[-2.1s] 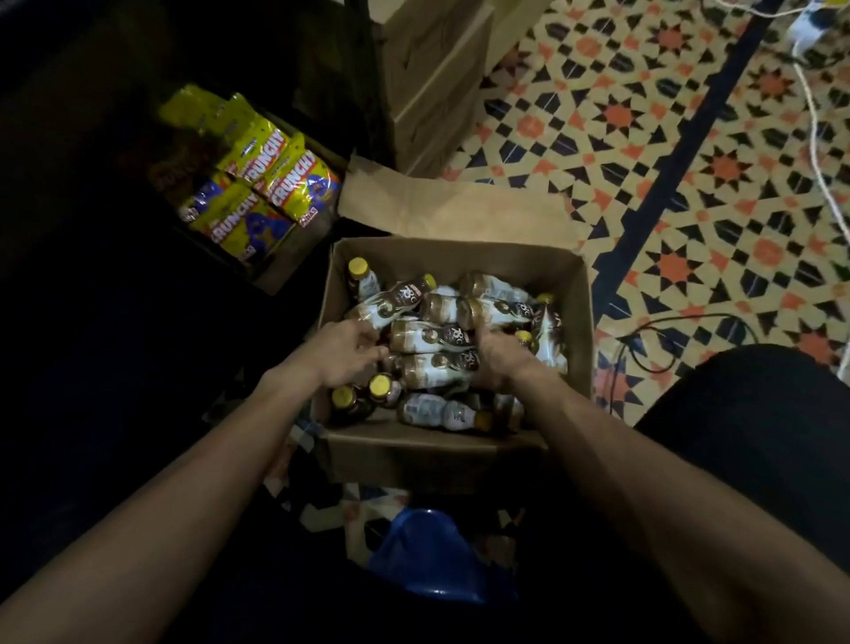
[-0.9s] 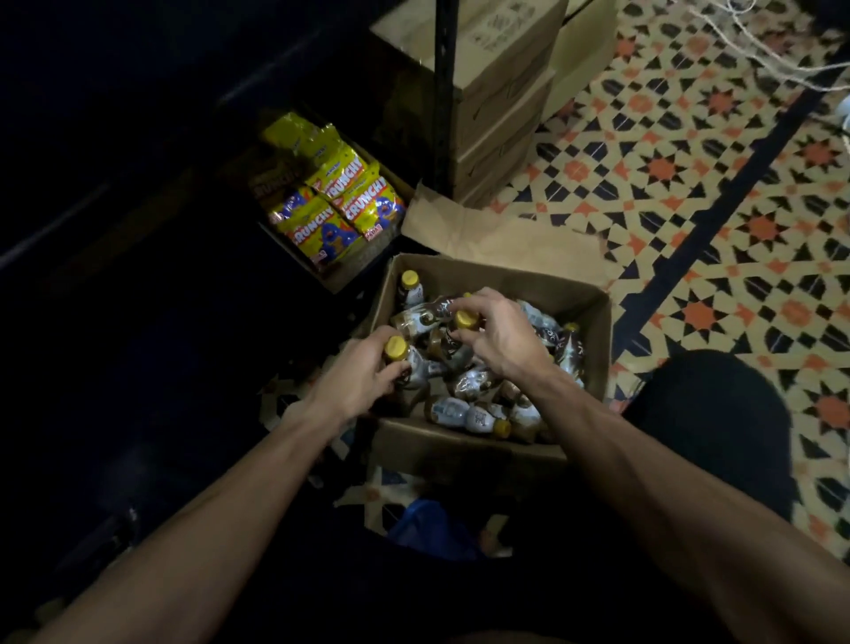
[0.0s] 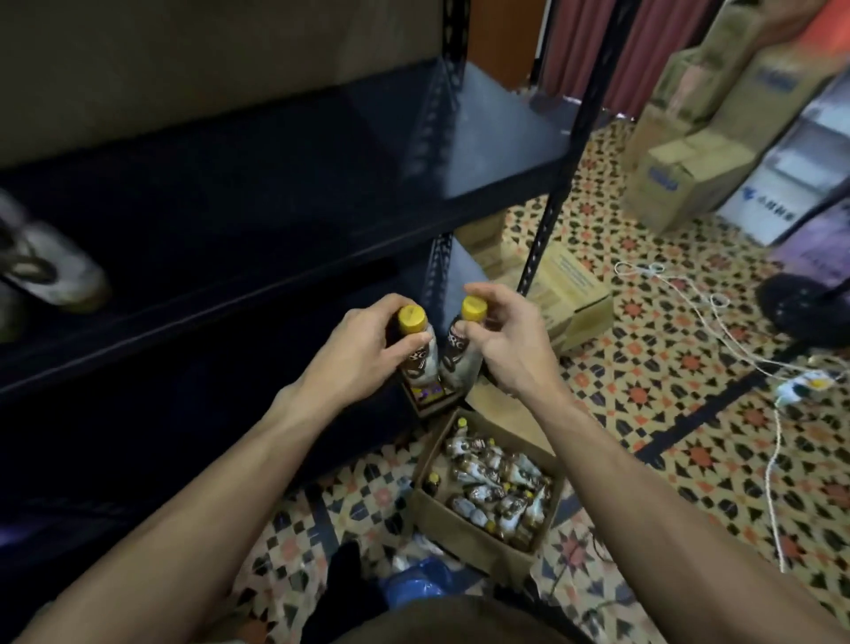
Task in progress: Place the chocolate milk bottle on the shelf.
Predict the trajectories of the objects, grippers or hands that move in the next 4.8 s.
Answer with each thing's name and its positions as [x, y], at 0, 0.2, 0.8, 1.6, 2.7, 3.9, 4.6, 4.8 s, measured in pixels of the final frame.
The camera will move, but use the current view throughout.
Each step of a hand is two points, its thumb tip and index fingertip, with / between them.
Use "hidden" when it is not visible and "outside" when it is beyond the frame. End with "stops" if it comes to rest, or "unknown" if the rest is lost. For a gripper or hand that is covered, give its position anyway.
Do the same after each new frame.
chocolate milk bottle with yellow cap: [418, 348] [388, 328] [180, 216] [112, 220] [112, 220] [107, 208] stops
chocolate milk bottle with yellow cap: [464, 345] [442, 309] [271, 204] [196, 197] [206, 190] [196, 186] stops
left hand: [427, 335]/[422, 315] [399, 296]/[386, 282] [170, 142]/[151, 131] [91, 138]/[40, 123] [100, 202]/[42, 107] [57, 153]/outside [414, 346]/[408, 328] [455, 384]/[450, 371]
right hand: [456, 324]/[460, 286] [433, 283]/[436, 238] [241, 149]/[218, 82] [154, 137]/[99, 80] [216, 259]/[229, 215] [257, 252]/[271, 198] [462, 323]/[462, 309] [499, 375]/[500, 361]

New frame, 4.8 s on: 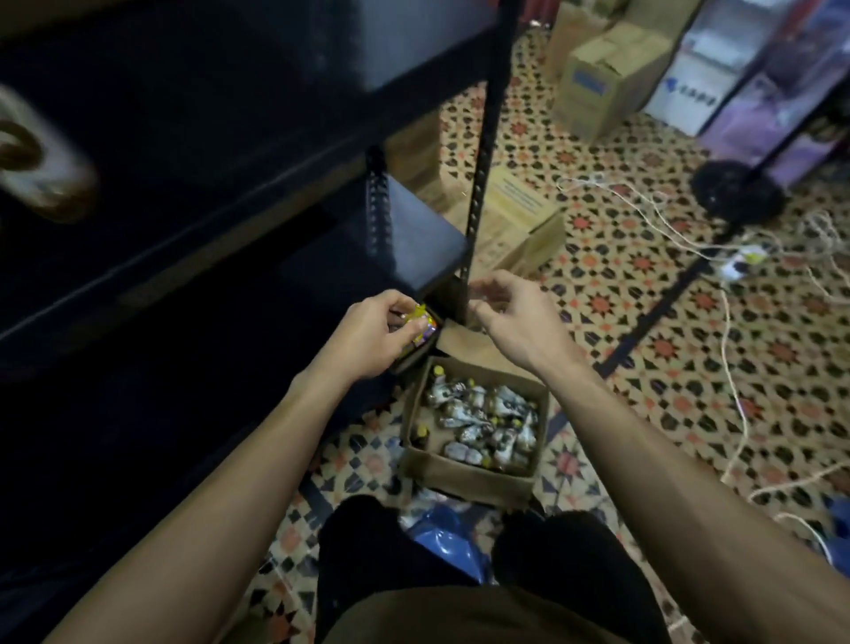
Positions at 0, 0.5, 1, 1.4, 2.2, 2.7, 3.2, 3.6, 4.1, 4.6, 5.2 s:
chocolate milk bottle with yellow cap: [421, 437] [421, 437] [421, 437] [421, 437] [441, 433] [437, 362] [403, 266] [289, 172] [132, 35] [102, 60] [109, 83]
chocolate milk bottle with yellow cap: hidden [496, 406] [496, 406] [496, 406] [477, 407] [488, 349] [487, 238] [390, 145] [270, 12] [210, 29] [210, 47]
left hand: [424, 325]/[416, 311] [461, 388]/[453, 378] [442, 412]/[438, 405] [444, 417]/[440, 409] [440, 430]/[435, 421] [442, 362]/[438, 346] [413, 247]/[403, 221] [267, 113]/[260, 86] outside outside outside
right hand: [472, 302]/[469, 288] [498, 388]/[501, 379] [491, 420]/[502, 400] [503, 410]/[506, 399] [475, 386]/[474, 395] [489, 355]/[493, 341] [489, 241]/[500, 228] [395, 139]/[416, 113] outside [162, 11]/outside [139, 4]/outside

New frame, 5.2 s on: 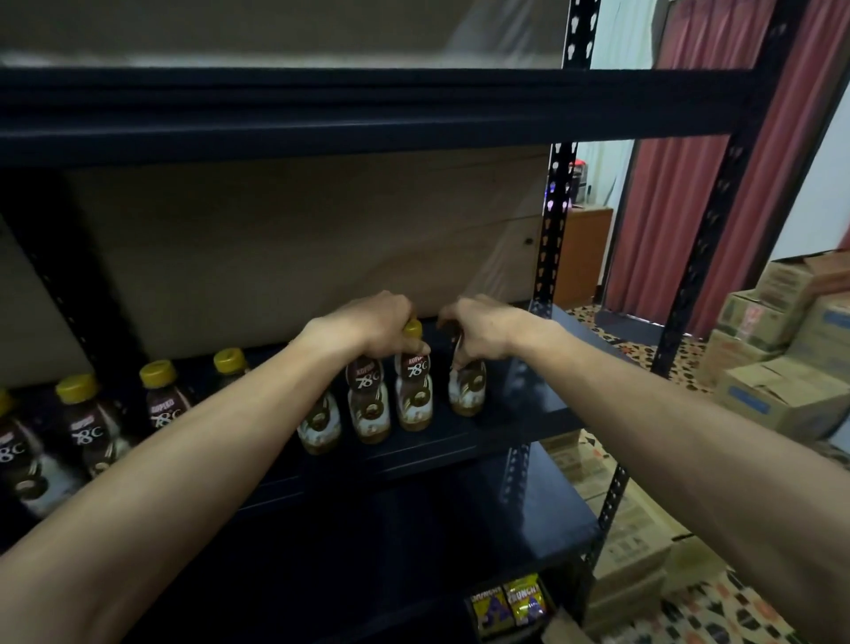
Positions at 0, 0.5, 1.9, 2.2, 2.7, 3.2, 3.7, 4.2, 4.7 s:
left hand: [428, 348]/[403, 336] [418, 360]/[417, 320] [419, 360]/[414, 316] [422, 340]/[402, 282] [494, 459]/[495, 441] [560, 630]/[560, 609] outside outside outside
right hand: [454, 367]/[442, 322] [455, 414]/[486, 366] [462, 419]/[475, 390] [475, 418]/[489, 391] [555, 457]/[552, 451] [624, 623]/[620, 620] outside outside outside

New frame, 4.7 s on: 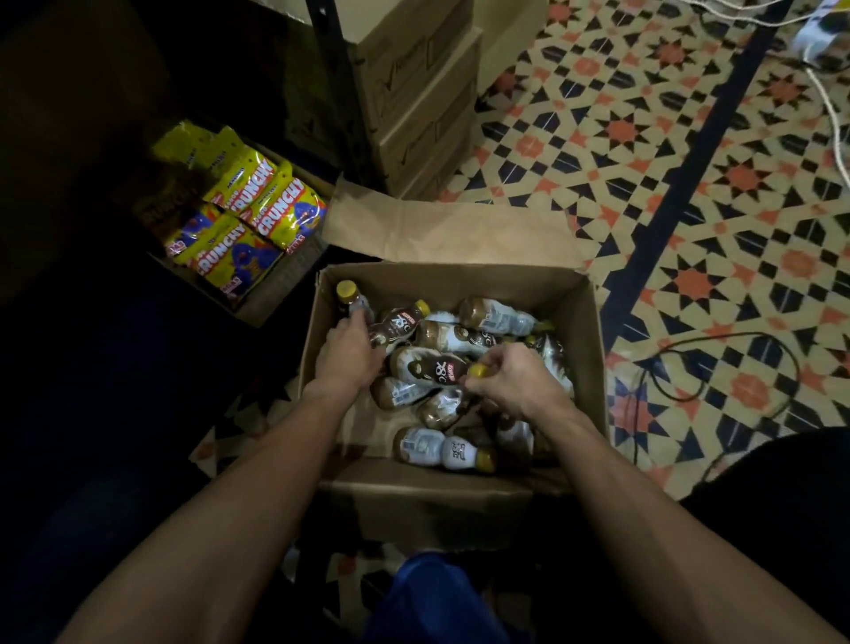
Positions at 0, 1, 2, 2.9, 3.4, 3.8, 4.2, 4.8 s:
chocolate milk bottle with yellow cap: [392, 329] [133, 108] hidden hidden hidden hidden hidden hidden
left hand: [384, 348]/[365, 315] [43, 144]/outside unknown
right hand: [459, 383]/[476, 381] outside unknown

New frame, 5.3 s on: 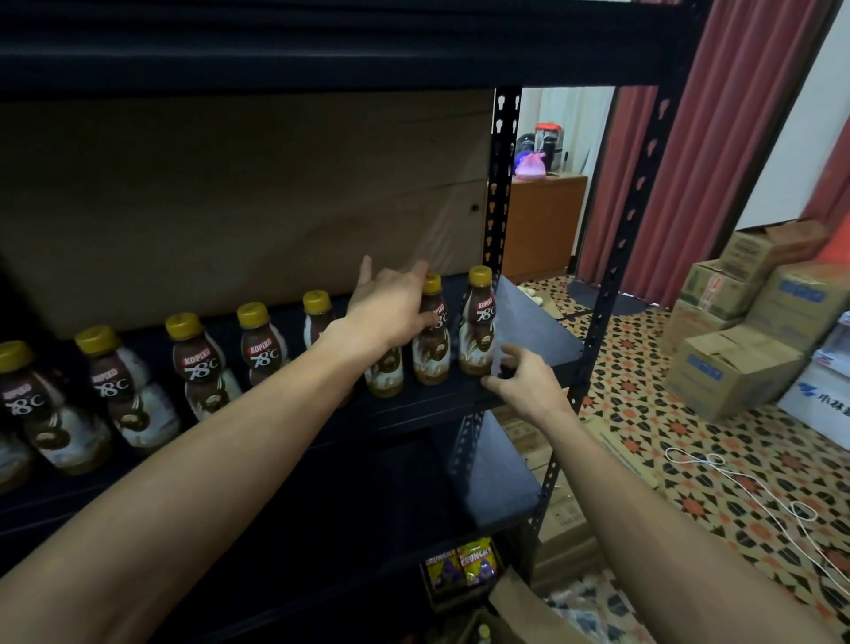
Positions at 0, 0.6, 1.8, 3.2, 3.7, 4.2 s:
chocolate milk bottle with yellow cap: hidden hidden hidden [504, 623] [533, 537] [554, 408]
chocolate milk bottle with yellow cap: hidden hidden outside outside [607, 560] [606, 410]
left hand: [438, 312]/[426, 268] [490, 455]/[480, 418] outside/[508, 640] [502, 606]/[506, 599] [539, 520]/[549, 512] [572, 376]/[570, 364]
right hand: [487, 381]/[501, 348] [542, 446]/[543, 430] outside [554, 643]/outside [604, 539]/[610, 536] [606, 371]/[617, 367]

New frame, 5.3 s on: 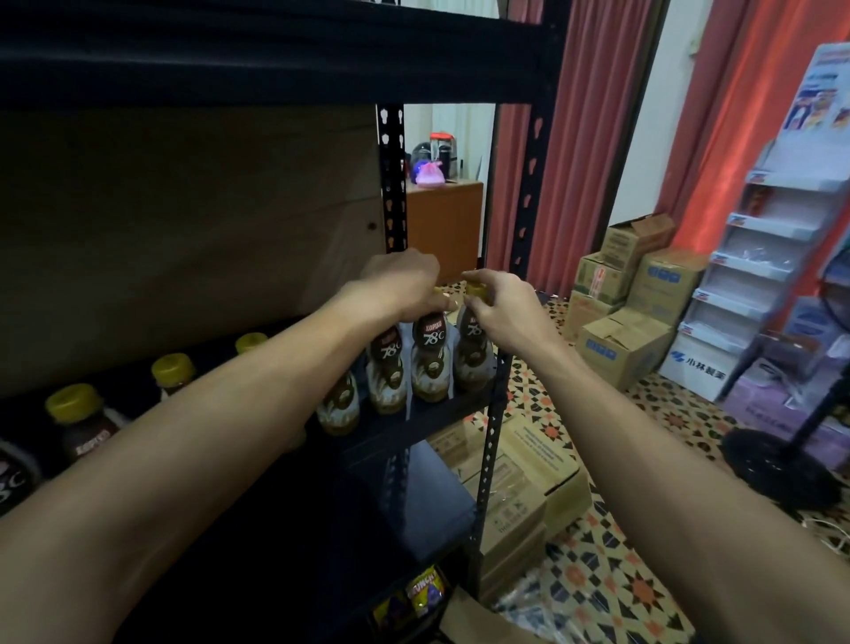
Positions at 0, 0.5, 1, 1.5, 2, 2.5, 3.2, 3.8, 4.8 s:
left hand: [458, 305]/[426, 291] [441, 320]/[441, 291] [443, 316]/[436, 287] [442, 311]/[435, 286] [452, 303]/[431, 266] [484, 440]/[471, 405] outside/[472, 643] outside outside
right hand: [468, 293]/[466, 268] [465, 377]/[485, 355] [473, 372]/[477, 355] [473, 369]/[473, 357] [472, 379]/[483, 354] [505, 443]/[520, 421] outside/[530, 632] outside outside

